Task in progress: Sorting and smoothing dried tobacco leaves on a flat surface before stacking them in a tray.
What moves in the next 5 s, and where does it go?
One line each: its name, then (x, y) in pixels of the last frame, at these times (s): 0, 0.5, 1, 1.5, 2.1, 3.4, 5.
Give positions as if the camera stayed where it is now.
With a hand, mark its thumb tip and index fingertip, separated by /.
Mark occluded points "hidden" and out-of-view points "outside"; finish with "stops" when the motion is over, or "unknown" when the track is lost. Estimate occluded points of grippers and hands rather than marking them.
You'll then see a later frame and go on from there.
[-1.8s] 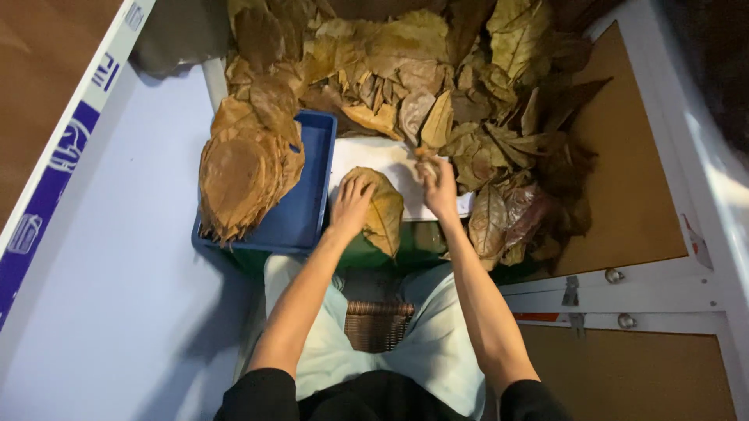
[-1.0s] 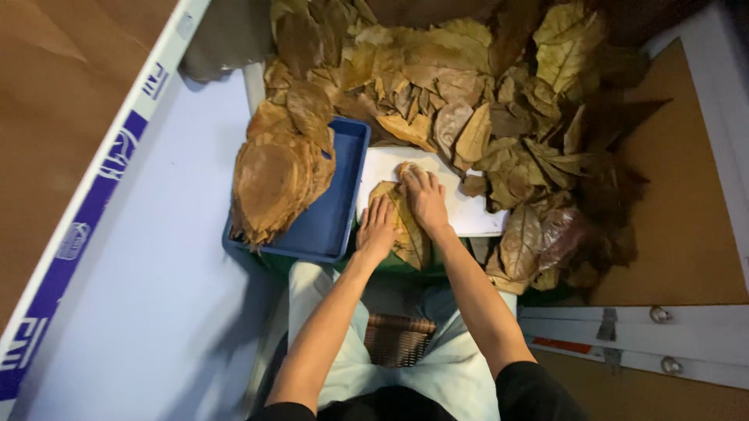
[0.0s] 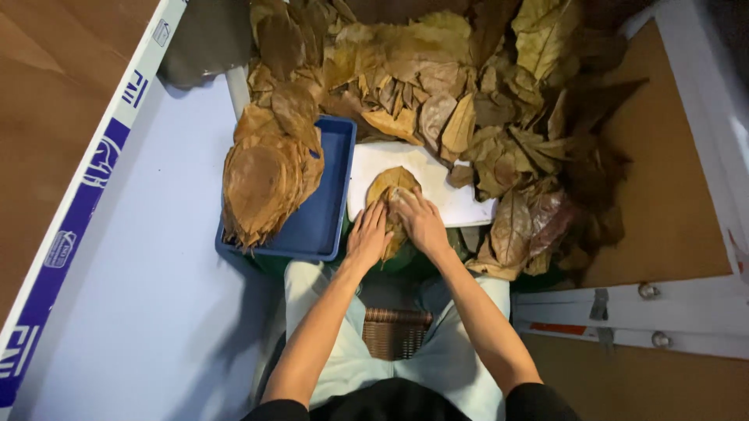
yellow-brown oval tobacco leaf: (392, 208) (393, 208) (388, 193) (385, 206) (336, 210) (252, 180) (251, 180)
crumpled beige wiping cloth: (400, 200) (426, 159) (435, 180) (440, 188) stops
left hand: (398, 226)/(384, 209) (398, 230)/(389, 202) (388, 213)/(390, 206) (398, 255)/(391, 230) (315, 216)/(307, 211) (263, 202)/(255, 181) (406, 68)/(425, 38)
right hand: (399, 211)/(392, 200) (424, 167)/(422, 152) (431, 196)/(437, 177) (419, 235)/(418, 214) (353, 202)/(353, 196) (262, 174)/(257, 154) outside

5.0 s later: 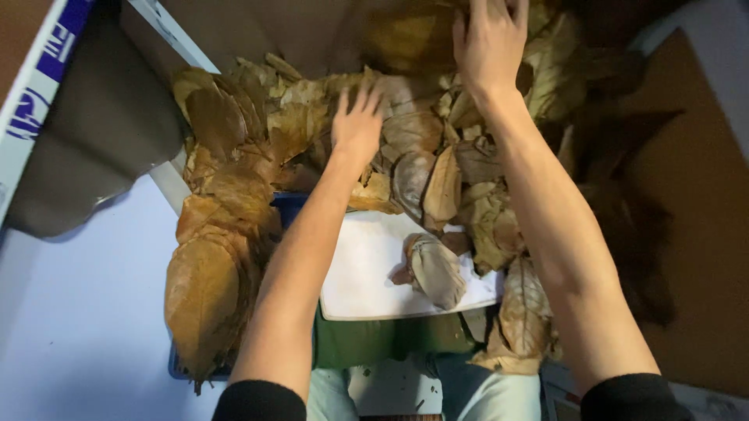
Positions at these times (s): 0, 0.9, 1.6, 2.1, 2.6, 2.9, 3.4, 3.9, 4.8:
crumpled beige wiping cloth: (433, 269) (433, 269) (429, 277) (377, 275) (367, 217) (378, 292) (349, 290) (345, 222) (357, 272)
left hand: (370, 135)/(387, 97) (345, 274)/(339, 252) (376, 327)/(369, 305) (377, 328)/(360, 300) (377, 322)/(359, 288) (379, 324)/(362, 293) (377, 360)/(361, 332) (374, 359)/(359, 329) (346, 241)/(343, 225)
right hand: (465, 16)/outside (392, 279)/(394, 272) (425, 296)/(421, 275) (372, 297)/(363, 285) (366, 229)/(357, 217) (384, 306)/(367, 285) (348, 320)/(338, 304) (339, 237)/(330, 226) (336, 289)/(333, 257)

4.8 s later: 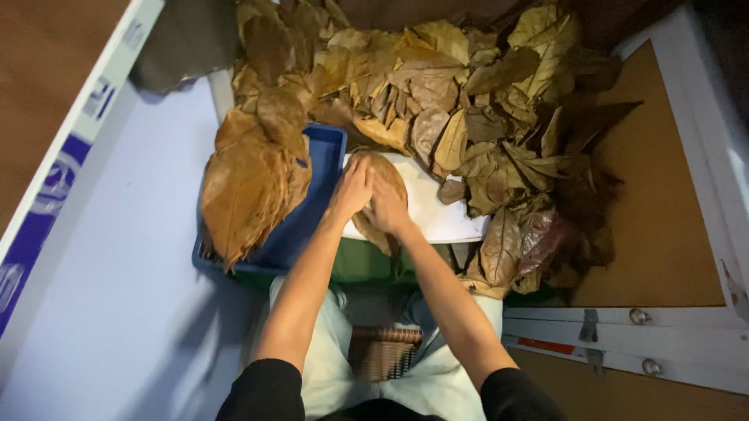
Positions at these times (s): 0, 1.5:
crumpled beige wiping cloth: (372, 201) (386, 183)
left hand: (373, 167)/(370, 156) (379, 199)/(374, 182)
right hand: (356, 208)/(358, 179) (384, 192)/(383, 178)

